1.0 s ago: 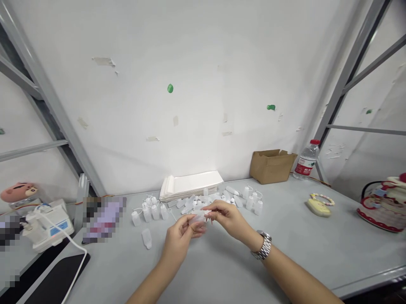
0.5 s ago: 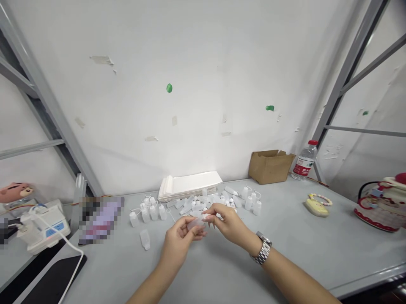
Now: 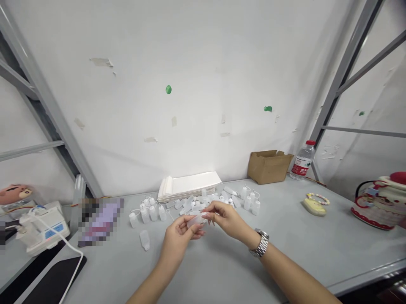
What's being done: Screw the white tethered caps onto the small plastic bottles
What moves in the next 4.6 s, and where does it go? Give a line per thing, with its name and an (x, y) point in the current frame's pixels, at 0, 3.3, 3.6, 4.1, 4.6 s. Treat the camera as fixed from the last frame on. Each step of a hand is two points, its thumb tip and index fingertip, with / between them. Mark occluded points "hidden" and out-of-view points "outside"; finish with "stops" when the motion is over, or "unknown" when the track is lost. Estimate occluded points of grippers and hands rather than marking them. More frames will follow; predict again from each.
small translucent plastic bottle: (194, 221) hidden (198, 216) (183, 211) (186, 213)
white tethered cap: (204, 215) (210, 203) (204, 213) (204, 205) (202, 213)
right hand: (204, 214)/(204, 215) (208, 202)/(212, 213) (204, 207)/(205, 214) (206, 205)/(201, 202) (204, 211)/(202, 214)

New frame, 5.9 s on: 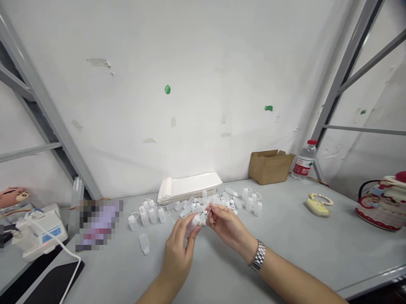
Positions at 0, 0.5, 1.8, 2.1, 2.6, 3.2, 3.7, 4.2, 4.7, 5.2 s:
small translucent plastic bottle: (195, 221) (199, 223) (199, 225) (199, 225) (196, 228) (268, 199) (265, 205) stops
white tethered cap: (206, 213) (204, 218) (204, 220) (203, 221) (202, 219) (270, 192) (266, 197) stops
small translucent plastic bottle: hidden hidden hidden hidden hidden hidden hidden (221, 217) (222, 220) (205, 211)
left hand: (195, 230)/(197, 217) (198, 230)/(202, 218) (199, 231)/(202, 220) (199, 231)/(202, 220) (200, 229)/(199, 215) (200, 230)/(199, 214) (198, 229)/(197, 213) (185, 223)/(190, 216) (185, 228)/(187, 230) (186, 210)/(184, 213)
right hand: (212, 206)/(209, 210) (211, 210)/(213, 217) (207, 210)/(210, 219) (205, 211)/(209, 221) (206, 211)/(207, 217) (273, 187)/(275, 193) (267, 193)/(266, 196) (231, 214)/(221, 214) (229, 219)/(226, 219) (209, 215)/(209, 215)

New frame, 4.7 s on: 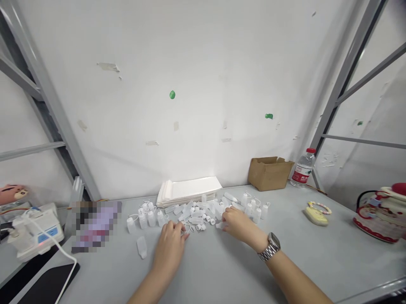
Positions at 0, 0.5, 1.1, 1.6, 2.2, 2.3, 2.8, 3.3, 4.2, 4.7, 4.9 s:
small translucent plastic bottle: (221, 225) (204, 216) (199, 223) (199, 227) (199, 228) (199, 229) (198, 229) (201, 224) (201, 227) stops
left hand: (183, 233)/(186, 234) (186, 214)/(183, 217) (192, 219)/(186, 216) (194, 222)/(194, 218) (195, 222)/(194, 220) (196, 223)/(195, 219) (192, 219)/(195, 219) (201, 226)/(200, 212) (203, 229)/(201, 213) (191, 225)/(199, 214) (191, 225)/(199, 214)
right hand: (228, 224)/(225, 225) (208, 219)/(208, 219) (201, 227)/(196, 227) (201, 225)/(193, 228) (203, 223)/(196, 232) (203, 223)/(197, 233) (203, 222)/(201, 235) (206, 222)/(201, 231) (205, 224)/(202, 235) (205, 222)/(198, 233) (204, 223)/(199, 234)

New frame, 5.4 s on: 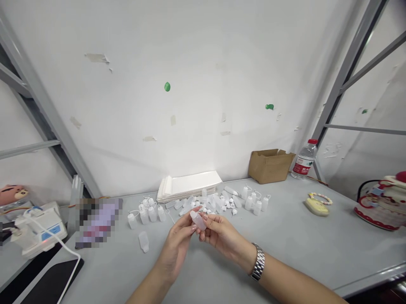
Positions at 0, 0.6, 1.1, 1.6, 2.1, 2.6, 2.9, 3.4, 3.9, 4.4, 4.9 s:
small translucent plastic bottle: (199, 221) (198, 226) (197, 223) (185, 217) (187, 220) (191, 218) (198, 223) (200, 226) (194, 224) stops
white tethered cap: hidden (235, 212) (235, 212) (235, 212) (233, 211) (231, 214) (215, 213) (205, 214) (214, 206) (214, 209) (213, 210)
left hand: (195, 223)/(199, 207) (198, 219)/(200, 217) (201, 221)/(199, 208) (184, 209)/(186, 206) (189, 212)/(191, 210) (195, 216)/(195, 212) (204, 226)/(202, 220) (207, 229)/(204, 220) (202, 223)/(196, 219) (199, 221)/(192, 218) (199, 221)/(192, 219)
right hand: (204, 217)/(198, 227) (202, 221)/(199, 232) (202, 219)/(198, 233) (245, 205)/(235, 205) (240, 210)/(233, 212) (237, 215)/(232, 215) (216, 214)/(212, 210) (206, 218)/(205, 214) (217, 205)/(214, 206) (215, 209)/(212, 209) (214, 211)/(211, 212)

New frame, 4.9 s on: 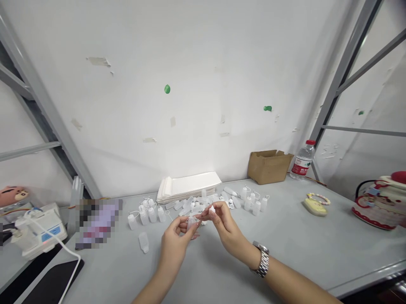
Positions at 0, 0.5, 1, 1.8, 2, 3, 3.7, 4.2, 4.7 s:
left hand: (198, 222)/(192, 220) (199, 223)/(192, 221) (201, 226)/(195, 224) (199, 221)/(194, 215) (199, 221)/(195, 215) (200, 222)/(197, 212) (200, 222)/(195, 209) (200, 222)/(195, 214) (200, 223)/(197, 214)
right hand: (213, 211)/(210, 212) (214, 210)/(212, 211) (213, 210)/(211, 213) (217, 210)/(214, 211) (217, 211)/(214, 211) (217, 219)/(213, 213) (214, 221)/(210, 215) stops

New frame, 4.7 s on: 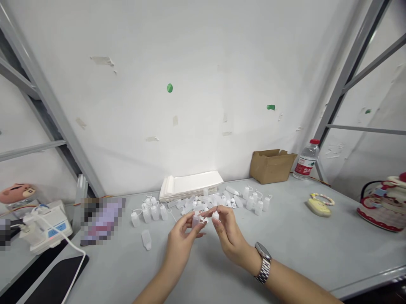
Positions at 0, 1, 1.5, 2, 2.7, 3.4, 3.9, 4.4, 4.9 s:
small translucent plastic bottle: (196, 220) (195, 217) (191, 225) (194, 233) (196, 223) (191, 220) (190, 223) (187, 223) (200, 220)
white tethered cap: (215, 215) (216, 208) (210, 210) (210, 209) (211, 206) (207, 213) stops
left hand: (202, 222)/(199, 212) (199, 216)/(197, 208) (192, 212)/(195, 210) (200, 216)/(202, 221) (199, 216)/(200, 209) (190, 214)/(193, 208) (192, 214)/(195, 210) (188, 209)/(197, 214) (205, 223)/(202, 208)
right hand: (216, 220)/(212, 213) (218, 212)/(216, 209) (211, 211)/(211, 212) (211, 210)/(211, 209) (212, 207)/(210, 209) (208, 212)/(205, 216) stops

